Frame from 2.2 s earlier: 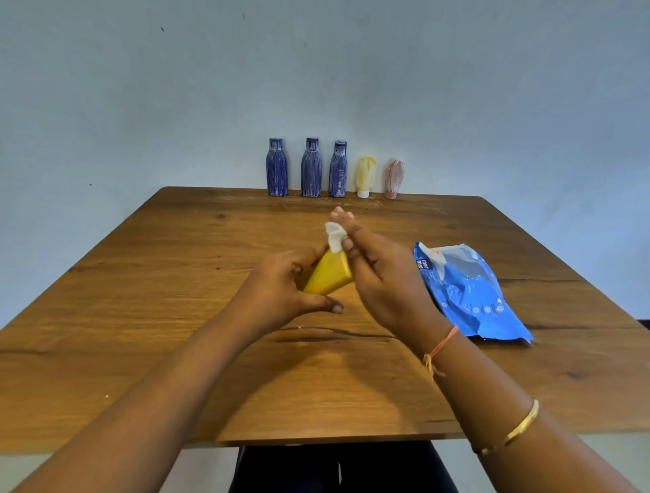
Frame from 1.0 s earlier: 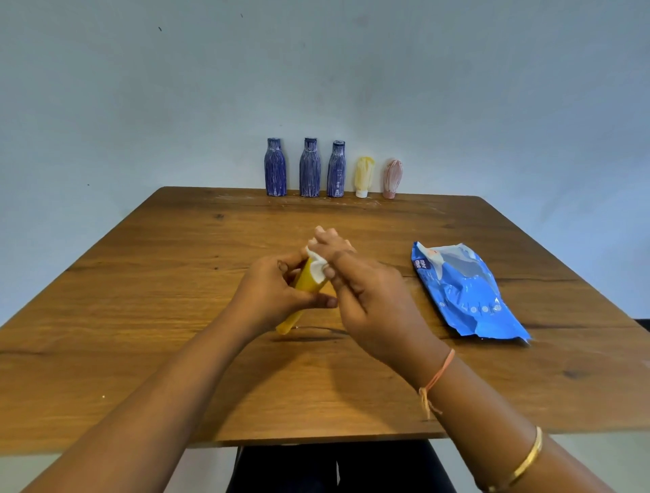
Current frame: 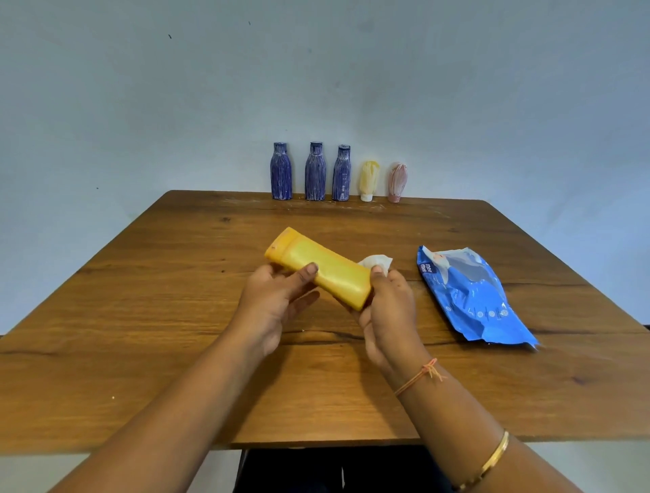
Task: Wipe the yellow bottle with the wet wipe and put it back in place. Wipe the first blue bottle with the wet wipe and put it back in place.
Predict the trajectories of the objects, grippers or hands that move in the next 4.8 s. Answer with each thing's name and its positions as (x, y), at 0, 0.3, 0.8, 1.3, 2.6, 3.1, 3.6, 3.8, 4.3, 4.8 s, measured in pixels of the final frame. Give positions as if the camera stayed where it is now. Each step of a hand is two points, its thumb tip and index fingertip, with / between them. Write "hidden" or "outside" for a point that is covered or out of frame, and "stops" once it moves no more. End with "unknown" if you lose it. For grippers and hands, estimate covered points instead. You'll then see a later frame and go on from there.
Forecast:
tall yellow bottle: (320, 267) (277, 253) (240, 245) (223, 208) (244, 173) stops
white wet wipe: (377, 263) (338, 284) (290, 277) (250, 233) (261, 204) (296, 204) (324, 196) (327, 199) (345, 208) (383, 272)
blue plastic bottle: (280, 173) (280, 173) (280, 173) (280, 173) (280, 173) (280, 173) (280, 173) (284, 175) (284, 194) (335, 271)
left hand: (315, 264)/(297, 258) (269, 249)/(260, 240) (232, 240)/(220, 224) (219, 206)/(207, 188) (234, 172)/(227, 152) (236, 157)/(222, 144) (284, 154)/(285, 130) (279, 155)/(281, 136) (280, 172)/(272, 161) (312, 268)/(302, 256)
right hand: (371, 265)/(360, 267) (336, 284)/(324, 281) (292, 276)/(286, 291) (232, 215)/(242, 210) (256, 194)/(259, 188) (286, 194)/(290, 187) (316, 189)/(319, 177) (319, 192)/(323, 180) (347, 209)/(343, 199) (388, 284)/(378, 254)

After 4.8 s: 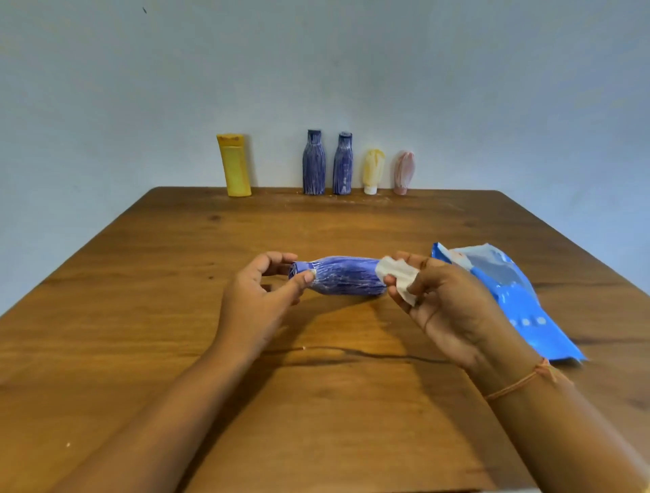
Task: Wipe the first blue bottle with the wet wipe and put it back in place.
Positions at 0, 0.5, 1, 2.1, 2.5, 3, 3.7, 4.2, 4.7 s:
white wet wipe: (398, 276) (344, 273) (367, 276) (318, 286) (379, 265) (312, 295) (294, 290) (375, 275) (342, 281)
blue plastic bottle: (340, 275) (332, 295) (340, 299) (364, 286) (348, 293) (363, 290) (356, 292) (340, 294) (335, 294)
left hand: (313, 274)/(301, 260) (316, 318)/(311, 283) (319, 324)/(313, 293) (321, 320)/(311, 299) (320, 317)/(311, 300) (314, 316)/(310, 304) (307, 314)/(307, 289) (304, 309)/(302, 283) (304, 313)/(303, 286)
right hand: (405, 291)/(391, 255) (351, 282)/(342, 246) (373, 292)/(363, 254) (328, 309)/(317, 260) (391, 281)/(379, 242) (325, 310)/(308, 263) (310, 311)/(298, 260) (383, 297)/(379, 252) (350, 308)/(341, 258)

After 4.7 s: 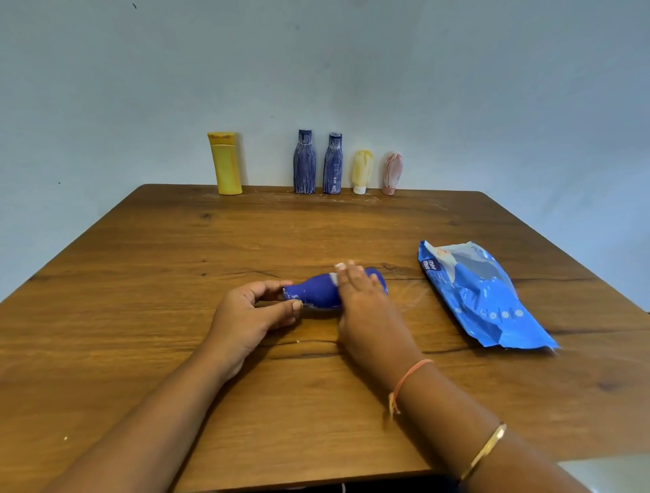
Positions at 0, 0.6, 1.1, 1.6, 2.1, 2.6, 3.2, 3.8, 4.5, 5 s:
white wet wipe: (334, 276) (282, 283) (353, 274) (354, 278) (331, 272) (363, 267) (298, 276) (352, 268) (344, 267) (320, 272)
blue plastic bottle: (327, 290) (344, 287) (331, 287) (331, 289) (325, 286) (329, 287) (346, 279) (328, 290) stops
left hand: (297, 308)/(296, 282) (291, 303)/(297, 277) (300, 303)/(298, 272) (301, 302)/(296, 276) (299, 293)/(294, 295) (294, 283)/(284, 295) (302, 292)/(296, 287) (303, 311)/(299, 277) stops
right hand: (342, 303)/(333, 255) (294, 312)/(284, 257) (360, 301)/(354, 254) (364, 300)/(354, 255) (342, 297)/(333, 246) (374, 280)/(363, 245) (313, 302)/(299, 250) (359, 287)/(356, 242) (344, 292)/(343, 244) (347, 295)/(339, 247)

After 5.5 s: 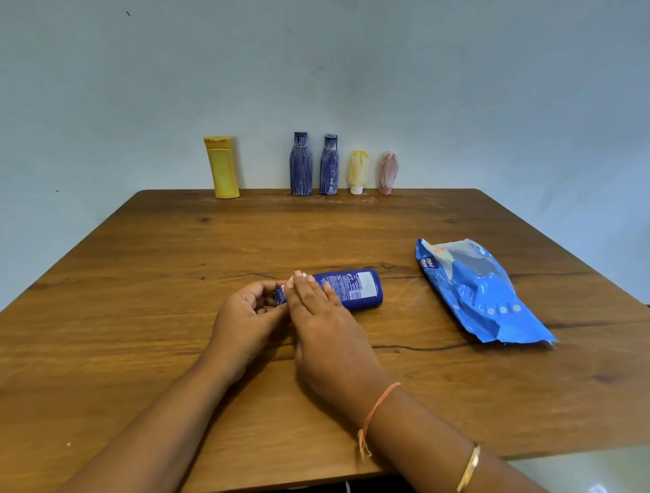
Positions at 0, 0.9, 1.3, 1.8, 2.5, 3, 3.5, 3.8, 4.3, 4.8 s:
white wet wipe: (291, 280) (373, 276) (313, 289) (291, 282) (276, 292) (346, 273) (370, 271) (288, 290) (342, 285) (371, 271)
left hand: (294, 304)/(295, 283) (295, 301)/(292, 281) (300, 305)/(298, 286) (297, 312)/(302, 287) (300, 310)/(303, 290) (304, 313)/(303, 281) stops
right hand: (296, 319)/(284, 266) (367, 308)/(371, 264) (307, 329)/(297, 277) (296, 323)/(288, 271) (287, 322)/(278, 268) (349, 304)/(346, 254) (373, 295)/(372, 250) (300, 331)/(288, 273) (343, 322)/(337, 268) (373, 298)/(370, 255)

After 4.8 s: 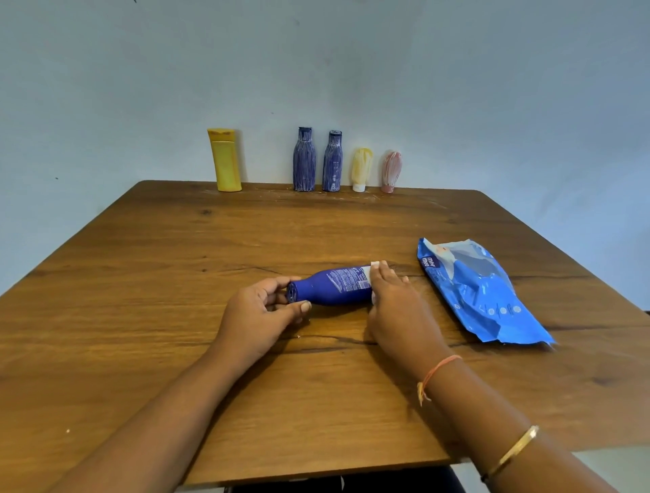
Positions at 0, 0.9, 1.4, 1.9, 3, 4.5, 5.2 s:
white wet wipe: (374, 268) (377, 277) (351, 264) (315, 277) (373, 271) (354, 273) (384, 275)
left hand: (307, 307)/(303, 274) (308, 283)/(286, 305) (298, 281)/(298, 289) (308, 313)/(309, 283) (308, 308)/(305, 283) (311, 306)/(307, 281) (308, 301)/(303, 283)
right hand: (375, 295)/(373, 252) (381, 280)/(373, 248) (361, 280)/(353, 240) (322, 306)/(315, 253) (377, 296)/(375, 252) (357, 299)/(358, 251) (385, 301)/(386, 257)

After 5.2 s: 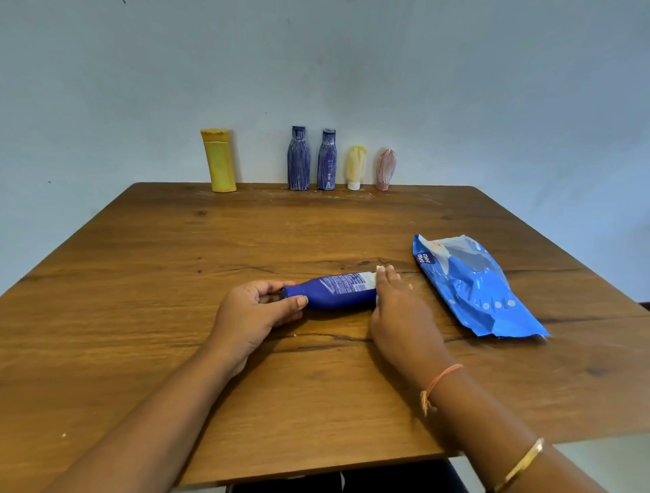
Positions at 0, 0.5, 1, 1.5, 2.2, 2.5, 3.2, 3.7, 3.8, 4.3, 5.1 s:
white wet wipe: (379, 271) (359, 264) (314, 271) (319, 276) (335, 298) (296, 279) (380, 268) (377, 258) stops
blue plastic bottle: (333, 291) (325, 290) (318, 293) (324, 283) (322, 280) (326, 273) (331, 281) (311, 250) (310, 249) (314, 256) (326, 255)
left hand: (304, 299)/(298, 282) (296, 278)/(300, 290) (287, 272)/(296, 285) (281, 264)/(290, 283) (286, 269)/(290, 281) (286, 271)/(288, 284) (286, 274)/(294, 268) (305, 239)/(255, 236) (315, 241)/(305, 239) (330, 246)/(331, 248) (333, 246)/(338, 246)
right hand: (380, 298)/(381, 254) (366, 279)/(362, 241) (325, 299)/(317, 246) (319, 325)/(316, 263) (332, 324)/(347, 268) (288, 318)/(292, 260) (370, 270)/(368, 246) (370, 274)/(369, 236) (370, 279)/(372, 239) (377, 261)/(367, 245) (379, 261)/(377, 260)

